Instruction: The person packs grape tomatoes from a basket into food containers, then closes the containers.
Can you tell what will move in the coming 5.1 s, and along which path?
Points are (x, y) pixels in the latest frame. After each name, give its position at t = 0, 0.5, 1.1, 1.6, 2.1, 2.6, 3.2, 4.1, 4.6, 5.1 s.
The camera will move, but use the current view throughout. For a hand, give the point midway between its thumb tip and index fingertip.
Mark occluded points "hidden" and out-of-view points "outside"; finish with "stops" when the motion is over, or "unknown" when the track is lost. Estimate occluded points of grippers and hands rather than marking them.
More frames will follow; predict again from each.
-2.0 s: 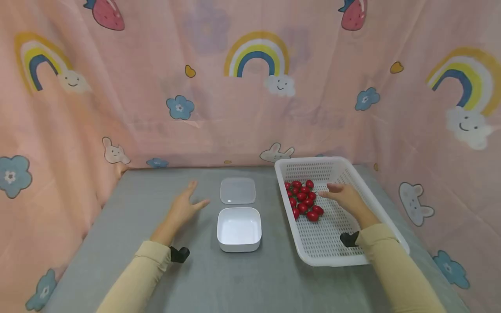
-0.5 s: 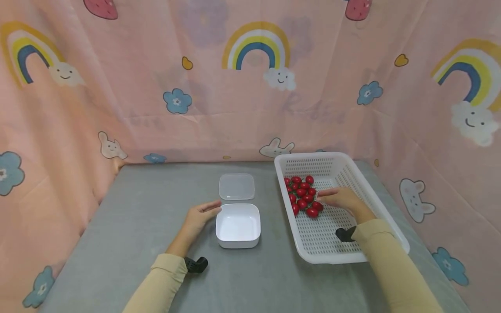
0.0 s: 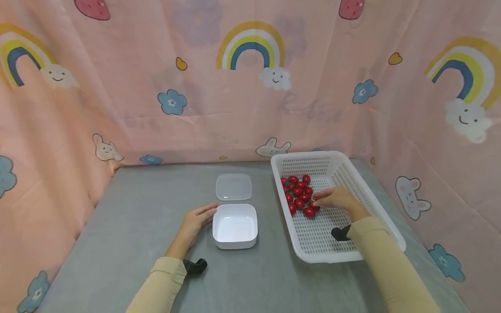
red grape tomato: (314, 206) (313, 205) (311, 193) (303, 186) (288, 182) (263, 182) (243, 197) (225, 218) (223, 221) (224, 223)
right hand: (319, 199) (318, 203) (317, 191) (309, 185) (294, 180) (271, 179) (251, 195) (232, 217) (230, 221) (229, 215)

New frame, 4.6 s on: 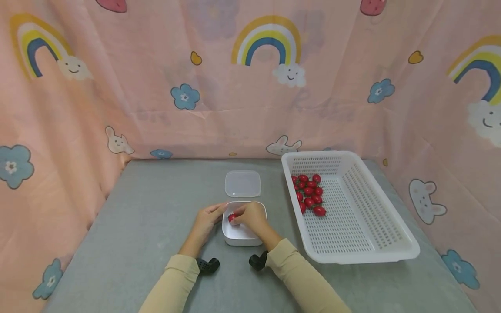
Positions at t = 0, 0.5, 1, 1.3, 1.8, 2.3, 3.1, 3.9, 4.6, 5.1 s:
red grape tomato: (319, 191) (319, 191) (319, 191) (319, 191) (319, 191) (319, 191) (319, 191) (319, 190) (315, 175) (301, 167)
right hand: (240, 218) (239, 213) (249, 190) (273, 172) (309, 161) (323, 171) (328, 183) (324, 188) (322, 170) (309, 163)

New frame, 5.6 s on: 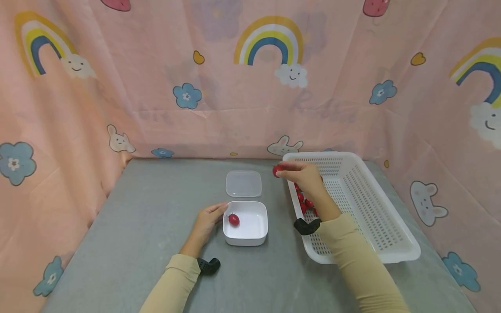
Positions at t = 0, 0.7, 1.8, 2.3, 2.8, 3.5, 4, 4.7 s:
red grape tomato: (278, 171) (249, 184) (239, 213) (239, 215) (237, 217) stops
right hand: (285, 168) (256, 181) (245, 210) (244, 212) (243, 215) (245, 192) (279, 162) (321, 160)

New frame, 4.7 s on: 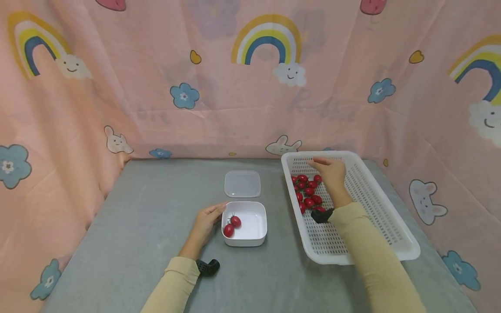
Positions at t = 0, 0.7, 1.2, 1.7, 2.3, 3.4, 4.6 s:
red grape tomato: (318, 179) (318, 179) (317, 179) (317, 171) (309, 157) (264, 173) (238, 207)
right hand: (319, 160) (329, 170) (325, 174) (324, 170) (318, 153) (273, 171) (245, 204)

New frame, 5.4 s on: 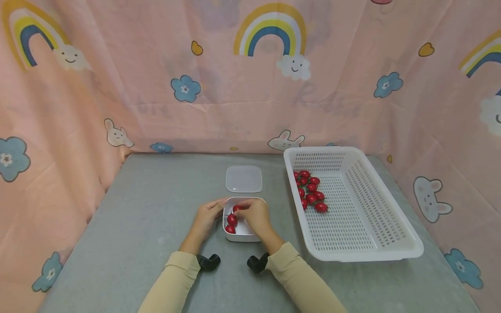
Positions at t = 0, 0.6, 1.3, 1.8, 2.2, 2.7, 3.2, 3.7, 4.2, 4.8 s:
red grape tomato: (315, 181) (315, 181) (315, 181) (315, 181) (315, 181) (315, 181) (315, 181) (315, 180) (313, 166) (299, 155)
right hand: (243, 208) (243, 205) (261, 161) (307, 149) (320, 160) (323, 170) (324, 175) (320, 179) (320, 164) (307, 153)

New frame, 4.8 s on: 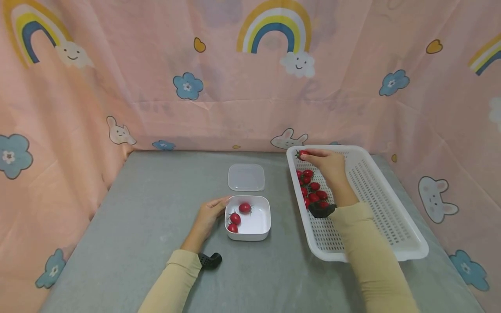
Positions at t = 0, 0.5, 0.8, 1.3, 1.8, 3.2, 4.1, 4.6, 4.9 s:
red grape tomato: (303, 155) (289, 157) (273, 165) (258, 177) (250, 189) (237, 208) stops
right hand: (311, 152) (295, 155) (281, 163) (265, 174) (257, 186) (242, 206) (259, 169) (297, 153) (313, 153)

